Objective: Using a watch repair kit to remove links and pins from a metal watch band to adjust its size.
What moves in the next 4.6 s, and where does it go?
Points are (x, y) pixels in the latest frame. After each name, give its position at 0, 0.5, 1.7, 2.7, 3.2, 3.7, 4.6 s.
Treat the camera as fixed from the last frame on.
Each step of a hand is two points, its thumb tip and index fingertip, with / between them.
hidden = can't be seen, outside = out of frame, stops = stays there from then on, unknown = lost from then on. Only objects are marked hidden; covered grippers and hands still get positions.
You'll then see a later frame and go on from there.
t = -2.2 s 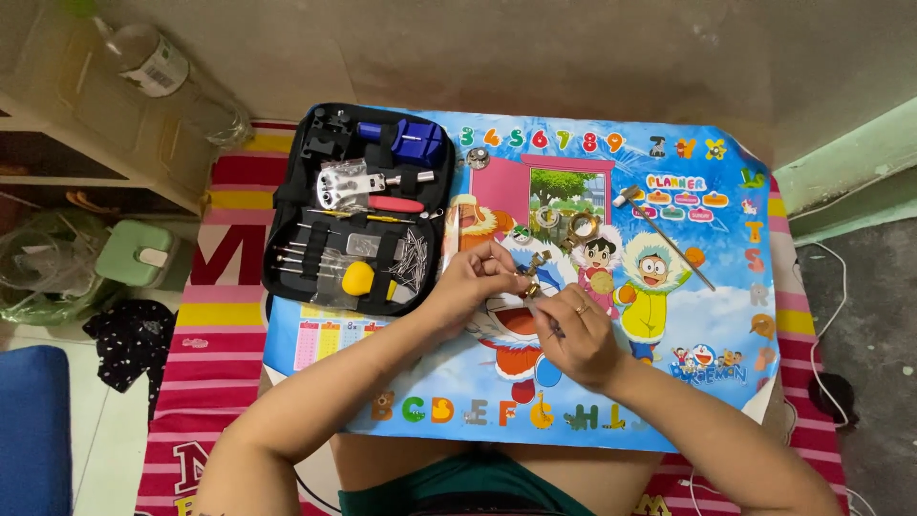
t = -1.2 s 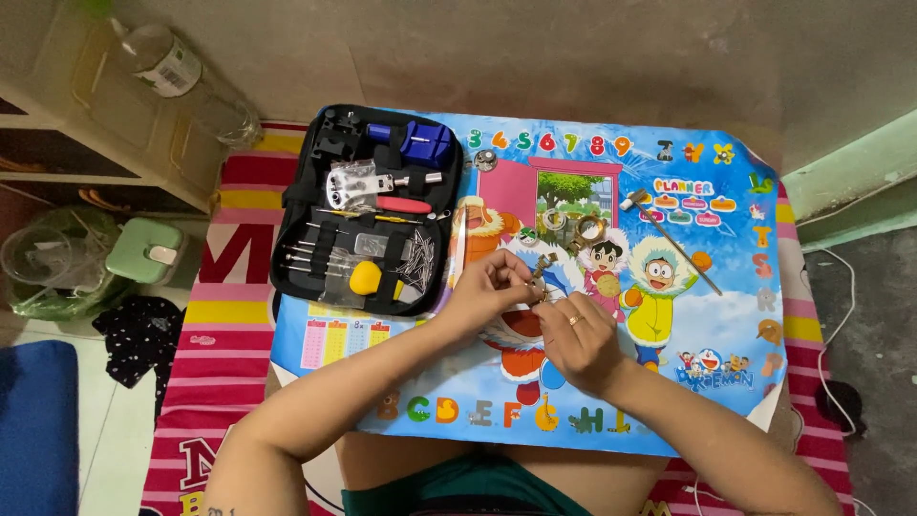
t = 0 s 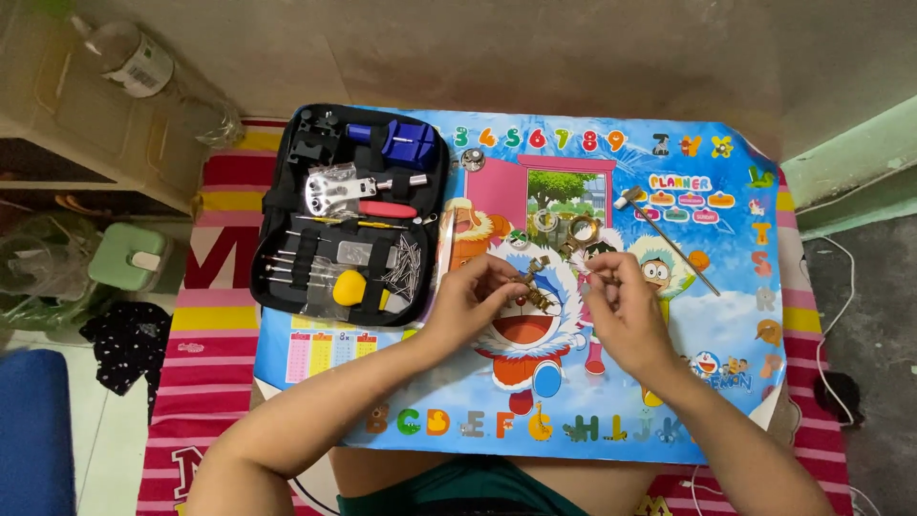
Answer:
thin steel pin punch: (587, 278) (554, 307) (547, 312) (563, 345) (561, 339) (566, 323) (583, 266)
left hand: (525, 290)/(519, 278) (526, 300)/(527, 293) (531, 302)/(534, 305) (541, 300)/(535, 294) (538, 300)/(531, 293) (528, 290)/(521, 285) (516, 269)/(516, 260)
right hand: (592, 290)/(586, 272) (557, 307)/(543, 298) (542, 312)/(535, 312) (546, 314)/(545, 309) (538, 309)/(543, 307) (552, 297)/(549, 296) (582, 268)/(581, 269)

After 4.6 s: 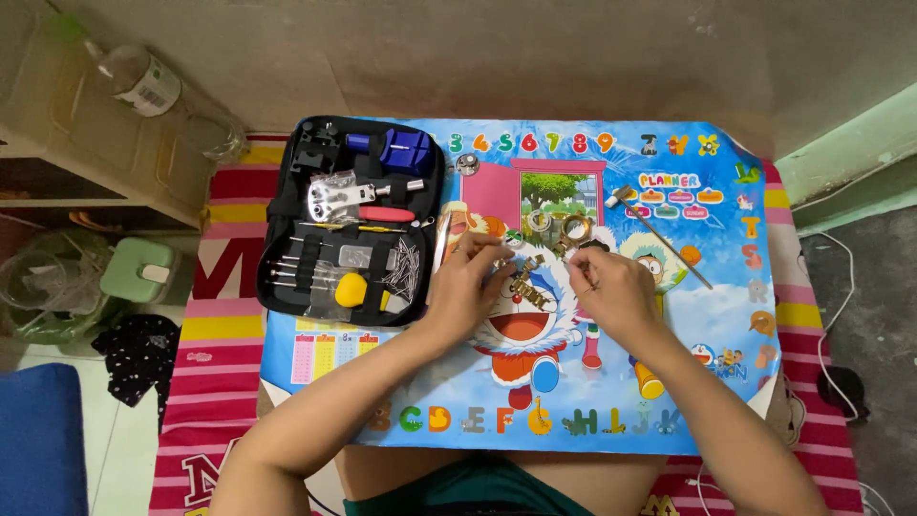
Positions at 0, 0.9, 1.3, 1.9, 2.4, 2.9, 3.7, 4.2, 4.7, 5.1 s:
gold and silver metal watch band section: (529, 294) (540, 302) (542, 315) (543, 316) (539, 315) (534, 319) (528, 307) (534, 306) (538, 315) (544, 321)
thin steel pin punch: (576, 264) (574, 301) (559, 293) (556, 306) (556, 310) (559, 325) (555, 311) (566, 298) (560, 296) (549, 307)
left hand: (509, 268)/(509, 259) (525, 303)/(525, 295) (527, 317)/(533, 302) (526, 312)/(537, 296) (524, 312)/(534, 298) (521, 315)/(520, 294) (524, 310)/(511, 271) (527, 305)/(521, 263) (535, 318)/(532, 301) (533, 315)/(534, 310)
right hand: (576, 266)/(575, 267) (567, 301)/(562, 298) (568, 296)/(544, 278) (551, 308)/(535, 299) (552, 308)/(534, 302) (544, 308)/(527, 307) (545, 299)/(530, 300) (547, 296)/(539, 295) (556, 301)/(541, 299) (557, 306)/(544, 306)

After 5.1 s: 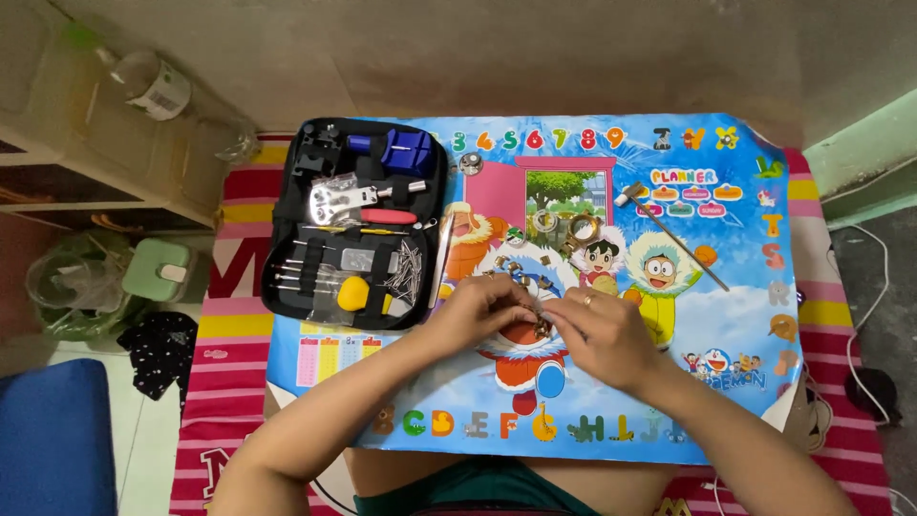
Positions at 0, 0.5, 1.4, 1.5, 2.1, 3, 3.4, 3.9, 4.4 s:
gold and silver metal watch band section: (542, 322) (535, 325) (530, 314) (537, 315) (533, 292) (534, 308) (532, 304) (532, 303) hidden
thin steel pin punch: (546, 310) (543, 311) (538, 306) (543, 304) (568, 304) (561, 307) (588, 283) (593, 275) (585, 268)
left hand: (531, 316)/(532, 311) (524, 319)/(526, 318) (527, 321)/(525, 314) (532, 322)/(531, 312) (528, 302)/(530, 287) (528, 305)/(526, 304) (519, 283)/(517, 284) (526, 274)/(520, 277) (544, 275)/(551, 274)
right hand: (554, 308)/(540, 308) (546, 304)/(540, 313) (542, 306)/(533, 318) (549, 303)/(540, 316) (561, 295)/(539, 291) (552, 311)/(535, 307) (584, 291)/(569, 289) (585, 276)/(581, 273) (579, 265)/(578, 266)

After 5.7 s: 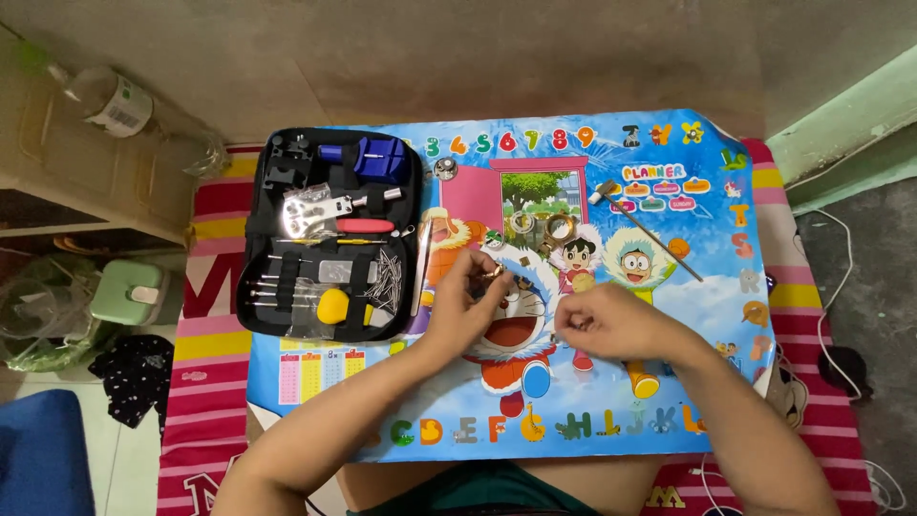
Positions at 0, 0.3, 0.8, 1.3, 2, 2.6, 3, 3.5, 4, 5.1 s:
gold and silver metal watch band section: (502, 287) (509, 285) (513, 284) (519, 281) (526, 297) (528, 300) (528, 298) (530, 300) (531, 315) (503, 245)
thin steel pin punch: (560, 327) (567, 291) (568, 281) (554, 277) (568, 314) (568, 319) (569, 316) (569, 316) (553, 318) hidden
left hand: (510, 276)/(496, 274) (506, 270)/(498, 268) (509, 273)/(499, 254) (515, 279)/(513, 258) (527, 293)/(531, 273) (530, 299)/(533, 279) (524, 298)/(526, 279) (529, 301)/(528, 281) (531, 318)/(539, 303) (516, 258)/(501, 238)
right hand: (570, 331)/(564, 337) (566, 293)/(558, 300) (565, 286)/(569, 289) (567, 294)/(539, 270) (557, 302)/(546, 298) (554, 303)/(546, 301) (555, 304)/(546, 302) (559, 300)/(549, 298) (558, 312)/(546, 313) (489, 363)/(495, 358)

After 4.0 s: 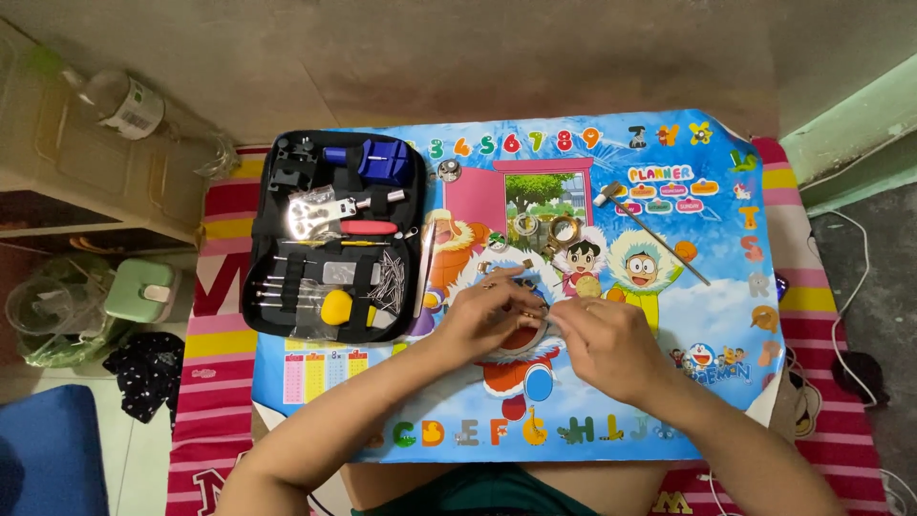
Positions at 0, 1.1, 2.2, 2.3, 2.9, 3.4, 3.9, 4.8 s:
gold and silver metal watch band section: (533, 315) (505, 246) (537, 294) stops
thin steel pin punch: (555, 318) hidden (562, 307) (564, 308) (553, 303) (566, 307) (559, 304) (567, 297)
left hand: (534, 318)/(541, 303) (518, 258)/(503, 238) (538, 294)/(534, 279) (535, 293)/(532, 282) (539, 293)/(540, 285) (532, 294)/(535, 288) (535, 296)/(536, 295) (540, 293)/(531, 289)
right hand: (560, 312)/(548, 313) (490, 363)/(497, 358) (549, 316)/(548, 317) (545, 317)/(544, 317) (539, 305)/(540, 309) (556, 297)/(548, 294) (557, 298)/(548, 300) (562, 299)/(541, 290)

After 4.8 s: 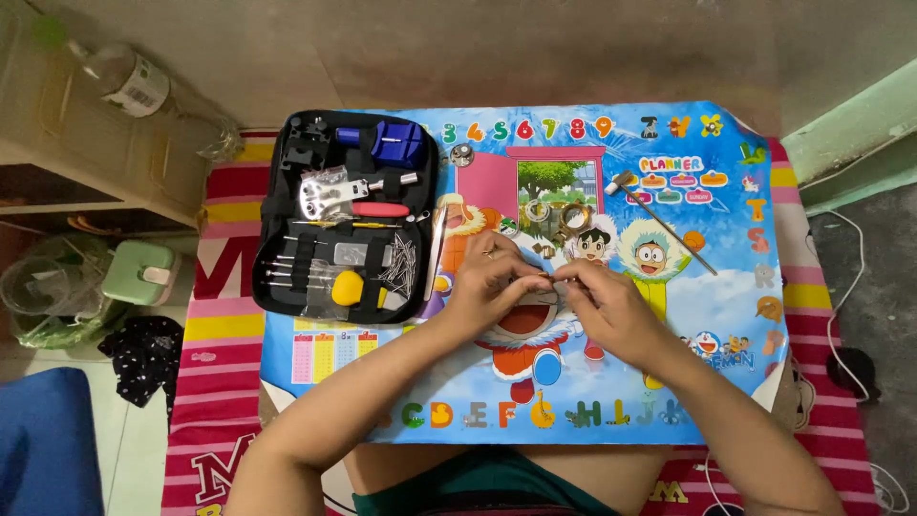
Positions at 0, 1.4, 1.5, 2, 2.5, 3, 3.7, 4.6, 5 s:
thin steel pin punch: (577, 287) (624, 248) (622, 248) (619, 252) (588, 271) (577, 287) (591, 294) stops
left hand: (551, 281)/(542, 277) (553, 260)/(567, 242) (540, 254)/(564, 236) (539, 251)/(551, 238) (544, 274)/(550, 260) (544, 273)/(546, 262) (544, 279)/(545, 270) (548, 283)/(549, 275) (548, 284)/(549, 278)
right hand: (572, 288)/(551, 279) (613, 247)/(603, 250) (610, 247)/(602, 251) (606, 252)/(598, 259) (580, 277)/(566, 260) (577, 286)/(557, 272) (584, 282)/(570, 275) stops

